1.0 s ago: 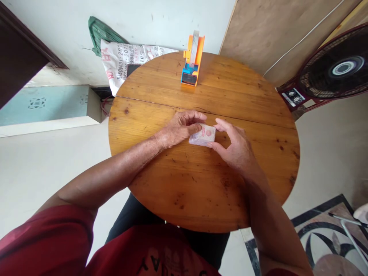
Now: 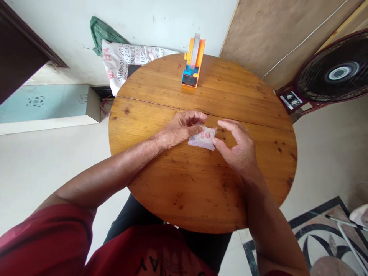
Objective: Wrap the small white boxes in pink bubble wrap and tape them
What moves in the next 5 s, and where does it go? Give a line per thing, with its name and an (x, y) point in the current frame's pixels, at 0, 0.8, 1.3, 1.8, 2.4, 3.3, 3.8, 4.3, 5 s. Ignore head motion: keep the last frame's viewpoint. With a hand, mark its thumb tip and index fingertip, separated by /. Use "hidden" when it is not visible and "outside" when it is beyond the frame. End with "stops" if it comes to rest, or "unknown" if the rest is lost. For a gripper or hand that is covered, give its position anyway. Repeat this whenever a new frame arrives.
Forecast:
small white box with red logo: (203, 137) (208, 144) (208, 145) (208, 145) (208, 144) (206, 140) stops
pink bubble wrap sheet: (202, 139) (207, 146) (207, 147) (207, 146) (207, 145) stops
left hand: (206, 131)/(207, 122) (216, 144)/(217, 129) (214, 142)/(214, 130) (215, 140)/(215, 134) (213, 140)/(214, 136) (213, 135)/(211, 138) (212, 136)/(211, 132) (210, 133)/(210, 127) (213, 135)/(212, 130)
right hand: (215, 138)/(215, 125) (218, 131)/(212, 134) (215, 139)/(208, 139) (216, 146)/(208, 144) (212, 154)/(212, 130) (209, 148)/(210, 129) (210, 148)/(208, 137) (218, 143)/(213, 137) (215, 136)/(209, 140)

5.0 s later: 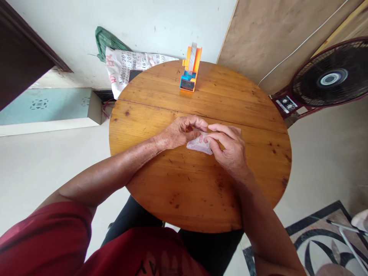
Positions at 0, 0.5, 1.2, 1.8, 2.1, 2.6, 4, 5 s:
left hand: (207, 136)/(207, 131) (205, 136)/(206, 137) (206, 136)/(206, 136) (201, 135)/(204, 128) (206, 138)/(207, 133) (206, 139)/(206, 134) (192, 129)/(198, 121) (188, 124)/(188, 119)
right hand: (209, 137)/(205, 141) (210, 139)/(204, 143) (204, 149)/(205, 130) (204, 150)/(204, 129) (204, 149)/(201, 129) (204, 150)/(202, 134) (201, 153)/(204, 124) (304, 150)/(303, 139)

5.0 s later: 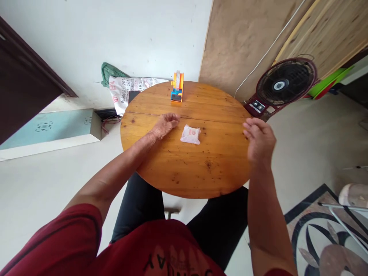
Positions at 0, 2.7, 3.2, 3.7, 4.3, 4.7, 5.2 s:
right hand: (251, 127)/(252, 122) (240, 205)/(243, 194) (243, 229)/(239, 219) (204, 118)/(203, 118) (194, 135)/(194, 128) (194, 132)/(195, 130) (196, 129)/(195, 130)

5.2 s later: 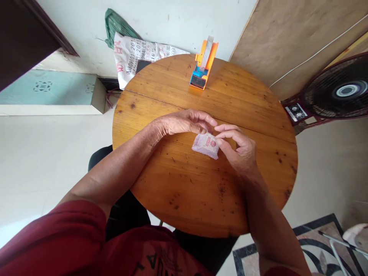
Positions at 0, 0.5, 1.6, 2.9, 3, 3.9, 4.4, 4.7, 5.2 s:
small white box with red logo: (207, 145) (208, 144) (215, 137) stops
pink bubble wrap sheet: (206, 146) (206, 145) (208, 150) (213, 134) (214, 134) (218, 137) (219, 128) (218, 127) (221, 119)
left hand: (209, 136)/(217, 129) (205, 136)/(216, 128) (217, 128)/(219, 133) (222, 119)/(213, 122) (218, 111)/(207, 118) (220, 132)/(216, 128) (201, 100)/(195, 106) (200, 113)/(199, 104) (199, 106)/(196, 97)
right hand: (219, 139)/(216, 141) (212, 145)/(213, 140) (254, 124)/(249, 125) (228, 130)/(228, 136) (235, 127)/(232, 133) (243, 124)/(238, 132) (252, 122)/(247, 126) stops

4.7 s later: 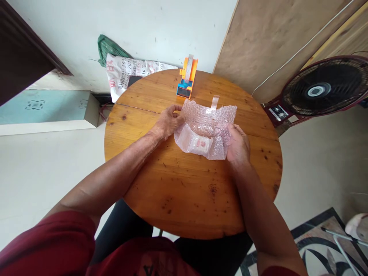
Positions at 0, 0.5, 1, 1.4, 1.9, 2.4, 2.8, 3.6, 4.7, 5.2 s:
pink bubble wrap sheet: (205, 130) (207, 123) (207, 123) (208, 125) (202, 135) (202, 131) (202, 131) (196, 141) (194, 136) (195, 140)
left hand: (186, 120)/(185, 112) (185, 113)/(181, 105) (200, 133)/(200, 130) (199, 139)/(200, 143) (194, 174)/(206, 177) (205, 141)/(209, 132) (204, 155)/(211, 116) (207, 156)/(210, 127) (205, 156)/(207, 114) (205, 152)/(207, 112)
right hand: (230, 123)/(227, 127) (231, 122)/(230, 126) (230, 122)/(230, 126) (230, 122)/(230, 126) (230, 123)/(229, 126) (230, 124)/(228, 126) (231, 124)/(229, 125) (247, 131)/(240, 140) (215, 137)/(210, 125) (203, 147)/(202, 129)

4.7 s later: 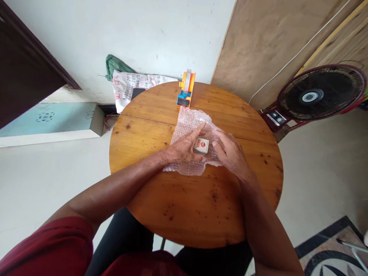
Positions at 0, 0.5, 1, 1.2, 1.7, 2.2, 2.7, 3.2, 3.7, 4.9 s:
small white box with red logo: (201, 146) (201, 145) (219, 149) (255, 159) (260, 161) stops
left hand: (205, 161)/(205, 122) (205, 158)/(205, 120) (204, 161)/(207, 125) (204, 164)/(211, 134) (203, 160)/(210, 139) (205, 166)/(209, 143) (196, 141)/(193, 124) (194, 141)/(187, 125) (196, 145)/(192, 128) (200, 169)/(205, 143)
right hand: (214, 143)/(209, 132) (203, 153)/(201, 136) (221, 155)/(221, 144) (254, 165)/(259, 154) (210, 179)/(203, 171) (195, 132)/(196, 132) (210, 138)/(212, 129) (214, 138)/(218, 129) (214, 138)/(218, 129) (218, 138)/(219, 130)

